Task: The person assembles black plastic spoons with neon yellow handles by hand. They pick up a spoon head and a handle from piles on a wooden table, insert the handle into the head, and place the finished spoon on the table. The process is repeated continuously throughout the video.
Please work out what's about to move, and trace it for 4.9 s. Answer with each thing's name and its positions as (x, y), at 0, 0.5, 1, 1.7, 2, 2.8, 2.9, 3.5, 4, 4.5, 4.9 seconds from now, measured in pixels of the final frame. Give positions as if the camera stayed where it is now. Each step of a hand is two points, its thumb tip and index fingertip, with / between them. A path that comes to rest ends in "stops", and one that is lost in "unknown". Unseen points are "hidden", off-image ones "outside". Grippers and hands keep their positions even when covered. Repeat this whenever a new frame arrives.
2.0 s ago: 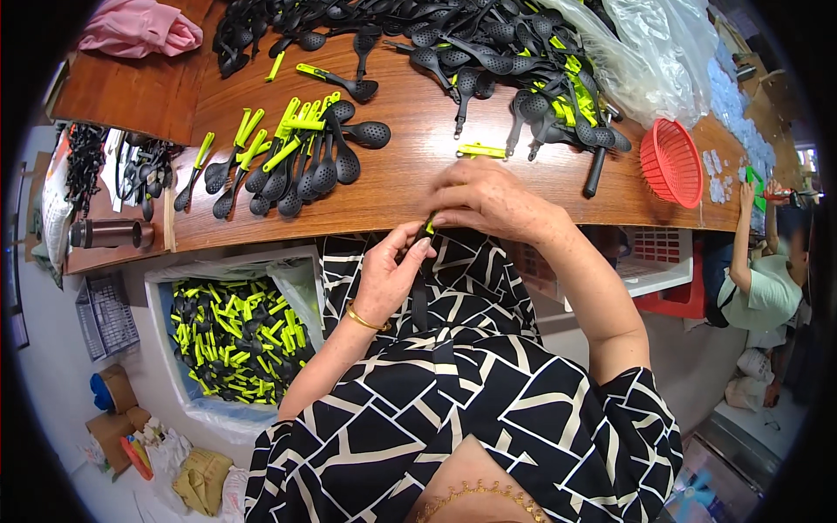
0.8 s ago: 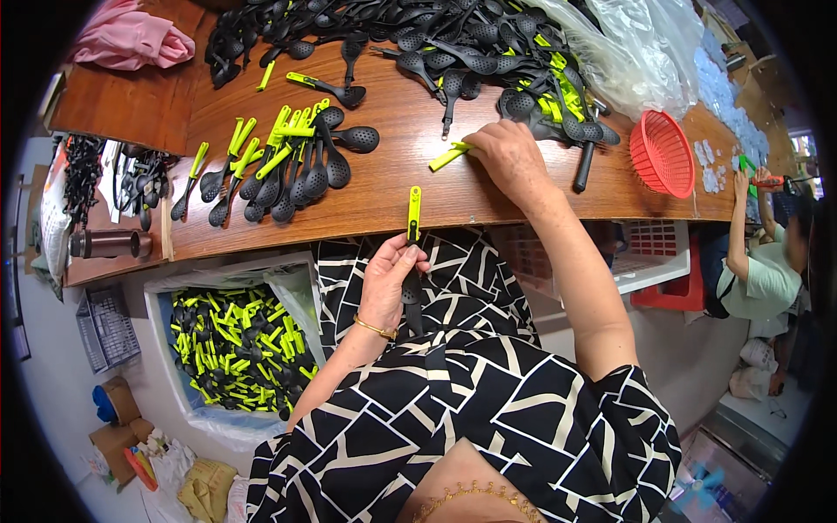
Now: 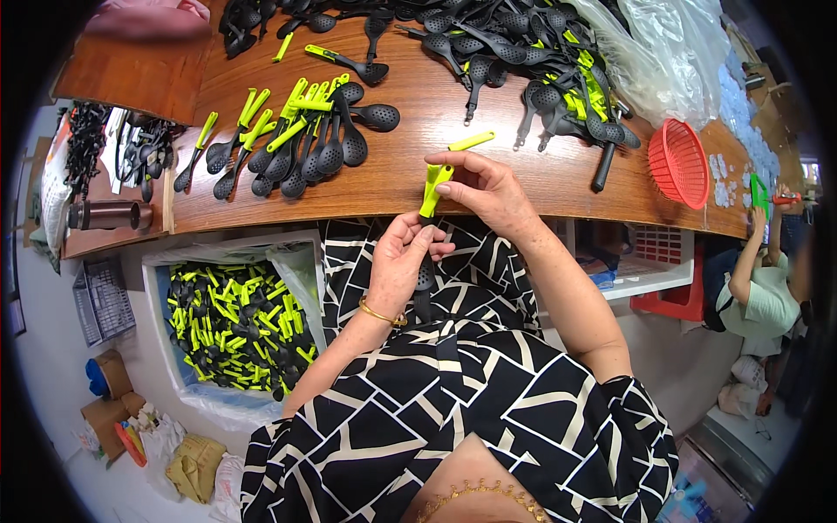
black slotted spoon with yellow handle: (425, 225) (425, 232) (403, 236) hidden hidden hidden hidden hidden hidden hidden hidden
neon yellow handle piece: (438, 183) (431, 202) (418, 218) hidden hidden hidden hidden hidden hidden hidden hidden
neon yellow handle piece: (471, 141) (471, 141) (471, 141) (461, 157) (463, 161) (463, 157) (464, 156) (466, 155) (484, 131) (474, 140) (474, 147)
black slotted spoon with yellow handle: (354, 112) (354, 112) (354, 112) (354, 112) (354, 112) (354, 112) (354, 112) (359, 117) (398, 129) (449, 164) (445, 169)
black slotted spoon head: hidden hidden hidden hidden hidden (416, 135) (411, 137) (427, 155) stops
left hand: (428, 226)/(432, 216) (431, 228)/(433, 221) (407, 239)/(409, 234) (250, 208)/(247, 212) (353, 111)/(334, 118) (407, 154)/(407, 134) (407, 153)/(406, 136) (367, 107)/(353, 113) (410, 149)/(386, 112) (442, 185)/(445, 147) (440, 177)/(445, 149)
right hand: (440, 187)/(428, 159) (435, 207)/(424, 174) (413, 235)/(414, 217) (459, 162)/(462, 152) (460, 167)/(465, 157) (460, 162)/(458, 151) (461, 163)/(459, 152) (464, 163)/(459, 152) (474, 141)/(474, 128) (473, 150)/(464, 137) (471, 155)/(467, 143)

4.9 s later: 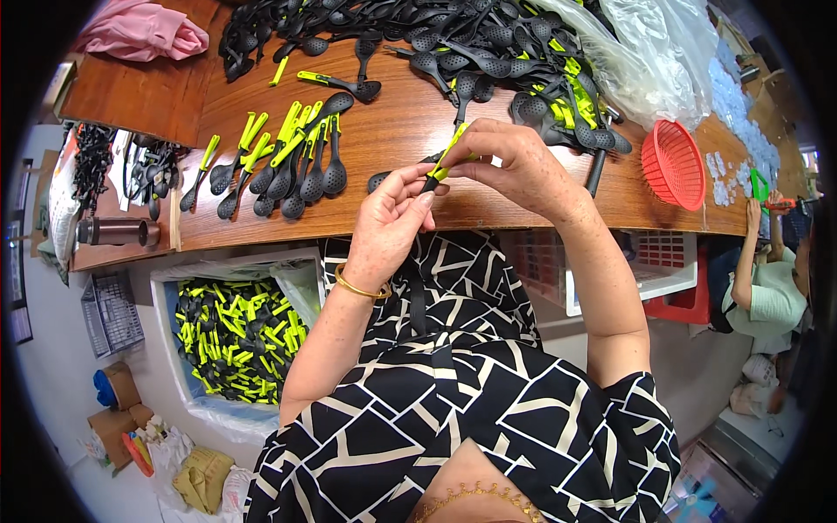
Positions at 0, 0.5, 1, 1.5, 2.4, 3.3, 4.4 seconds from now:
neon yellow handle piece: (449, 166) (446, 182) (434, 240) hidden hidden hidden hidden
black slotted spoon with yellow handle: (429, 187) (429, 205) (410, 253) hidden hidden hidden hidden
black slotted spoon head: (385, 179) (385, 179) (385, 179) (385, 179) (385, 179) (438, 188) (436, 243)
neon yellow handle piece: hidden hidden hidden (552, 99) (504, 172) (467, 169) (435, 204)
left hand: (428, 194)/(432, 167) (434, 213)/(434, 193) (414, 259)/(416, 247) (299, 352)/(293, 355) (289, 228)/(281, 217) (431, 187)/(435, 179) (430, 239)/(437, 230)
right hand: (455, 172)/(451, 160) (447, 196)/(435, 155) (430, 251)/(428, 242) (544, 105)/(560, 105) (491, 178)/(492, 170) (467, 174)/(461, 158) (431, 229)/(423, 186)

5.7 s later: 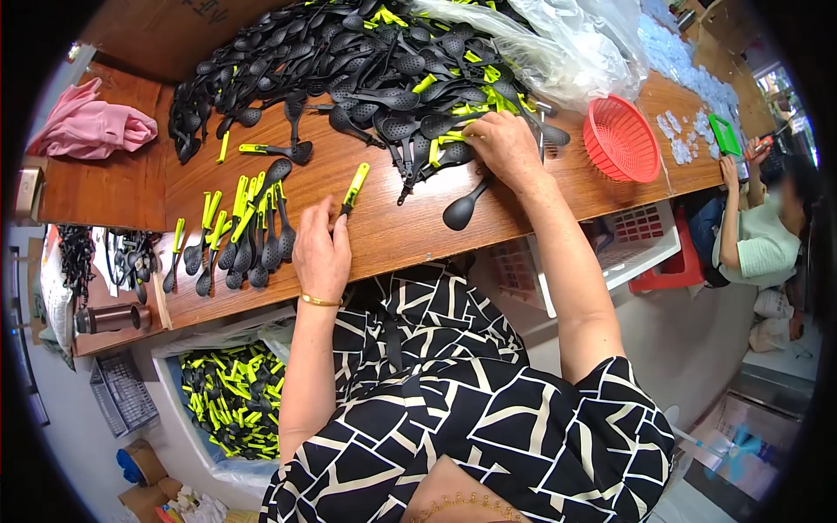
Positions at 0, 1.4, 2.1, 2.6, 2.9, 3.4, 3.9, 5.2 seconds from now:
black slotted spoon head: (467, 205) (433, 217) (410, 283) (417, 281) (325, 251) (310, 214) stops
neon yellow handle piece: (452, 137) (467, 201) (418, 243) (418, 249) (305, 199) (279, 183) stops
black slotted spoon head: (447, 158) (447, 158) (447, 158) (447, 158) (447, 158) (442, 173) (429, 164) (428, 233)
neon yellow handle piece: hidden (471, 134) (471, 134) (471, 134) (475, 133) (474, 152) (481, 130) (449, 225)
left hand: (343, 222)/(331, 204) (423, 223)/(433, 200) (408, 279)/(414, 273) (415, 275)/(420, 265) (332, 250)/(316, 226) (431, 194)/(438, 187) (414, 188)/(421, 186) (433, 236)/(441, 214)
right hand: (473, 139)/(470, 133) (466, 201)/(457, 191) (413, 273)/(410, 253) (406, 263)/(397, 208) (498, 138)/(496, 129) (481, 154)/(475, 145) (481, 143)/(480, 132) (462, 221)/(454, 212)

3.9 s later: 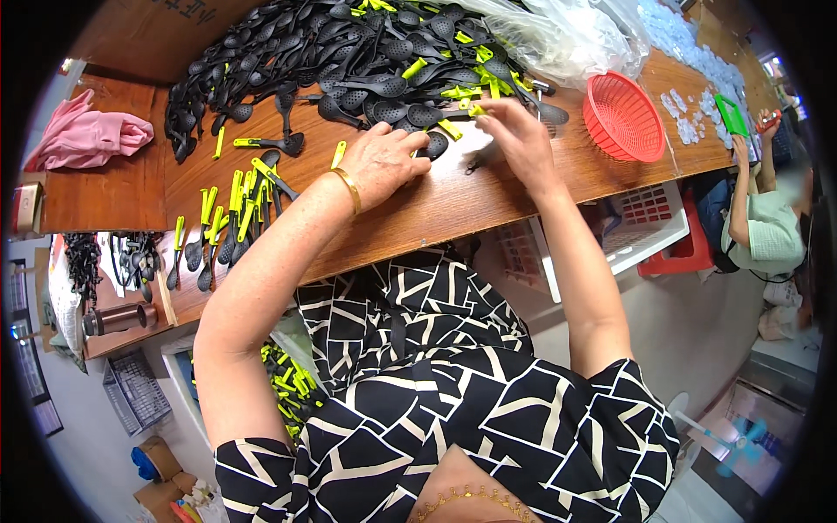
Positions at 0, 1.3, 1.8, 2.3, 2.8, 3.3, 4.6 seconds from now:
black slotted spoon head: (425, 148) (421, 223) (420, 252) (426, 259) (391, 274) (300, 179) (300, 179)
neon yellow handle piece: (477, 111) (443, 211) (431, 212) (425, 220) (394, 223) (260, 159) (260, 159)
black slotted spoon head: hidden (434, 121) (434, 121) (434, 121) (434, 121) (434, 121) (405, 217)
neon yellow handle piece: hidden (450, 131) (450, 131) (450, 131) (450, 131) (451, 137) (438, 206)
left hand: (410, 173)/(418, 171) (429, 221)/(437, 199) (426, 254)/(433, 249) (437, 265)/(444, 256) (399, 263)/(403, 250) (404, 175)/(409, 150) (410, 217)/(413, 201)
right hand: (478, 124)/(477, 113) (458, 205)/(450, 196) (428, 249)/(431, 233) (425, 248)/(420, 218) (440, 214)/(433, 184) (460, 137)/(454, 128) (450, 205)/(439, 199)

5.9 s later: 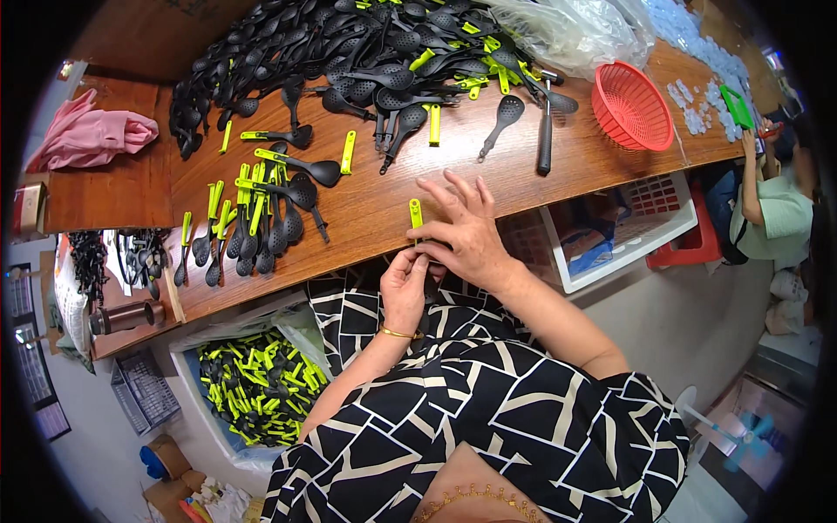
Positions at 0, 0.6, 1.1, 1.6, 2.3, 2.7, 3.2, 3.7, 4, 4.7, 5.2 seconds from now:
black slotted spoon head: (421, 259) (324, 233) (317, 224) (310, 214) stops
neon yellow handle piece: (416, 218) (334, 189) (309, 156) stops
black slotted spoon head: (405, 131) (405, 131) (409, 123) (421, 149) (393, 232) (388, 237) (404, 256) (407, 261) (411, 267) (334, 182) (334, 182)
neon yellow handle piece: (434, 124) (434, 124) (443, 148) (453, 153) (406, 211) (407, 215) (410, 233) (409, 221) (411, 231) (281, 199) (281, 199)
black slotted spoon head: hidden hidden hidden hidden hidden hidden hidden hidden hidden (402, 142) (408, 182)
left hand: (424, 254)/(432, 250) (335, 235)/(331, 224) (391, 147)/(404, 142) (422, 156)/(429, 141) (397, 234)/(400, 224) (396, 234)/(397, 221) (408, 258)/(412, 243) (418, 259)/(423, 251) (418, 255)/(422, 249) (360, 229)/(366, 218) (410, 190)/(407, 179)
right hand: (423, 251)/(419, 235) (447, 167)/(434, 153) (454, 156)/(452, 147) (454, 164)/(449, 150) (417, 211)/(407, 198) (418, 221)/(415, 211) (425, 235)/(413, 227) (412, 254)/(418, 237) (412, 255)/(409, 240) (434, 151)/(431, 136) (440, 114)/(433, 107)

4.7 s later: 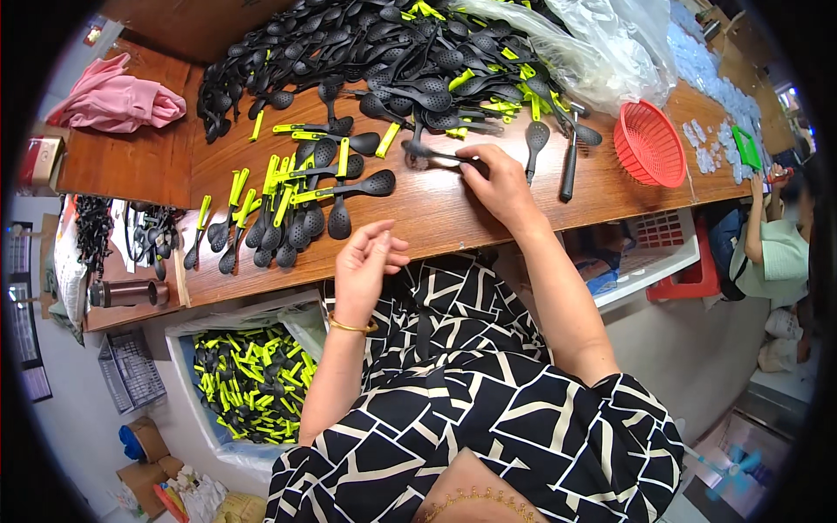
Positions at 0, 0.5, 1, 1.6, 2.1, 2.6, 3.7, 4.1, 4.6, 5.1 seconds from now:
black slotted spoon head: (434, 156) (436, 195) (421, 205) (419, 201) (417, 202) (423, 222) (429, 272) (336, 187) (346, 144) (346, 144)
neon yellow handle piece: hidden hidden hidden hidden hidden (450, 200) (437, 240) (296, 162) (296, 148) (296, 148)
black slotted spoon head: hidden hidden hidden (440, 153) (440, 153) (440, 153) (440, 153) (438, 155) (429, 222) (428, 226)
neon yellow handle piece: hidden hidden hidden hidden hidden hidden (461, 161) (461, 161) (461, 161) (463, 194)
left hand: (385, 235)/(391, 225) (438, 203)/(435, 192) (426, 209)/(423, 202) (422, 203)/(422, 193) (424, 207)/(425, 187) (432, 226)/(435, 208) (435, 269)/(440, 262) (346, 206)/(327, 187) (425, 229)/(429, 217) (430, 233)/(426, 226)
right hand: (463, 168)/(462, 153) (471, 133)/(465, 125) (462, 133)/(451, 116) (528, 108)/(545, 107) (513, 123)/(513, 116) (459, 197)/(457, 188) (432, 264)/(420, 224) (477, 170)/(473, 155) (469, 171)/(470, 161) (468, 191)/(466, 183)

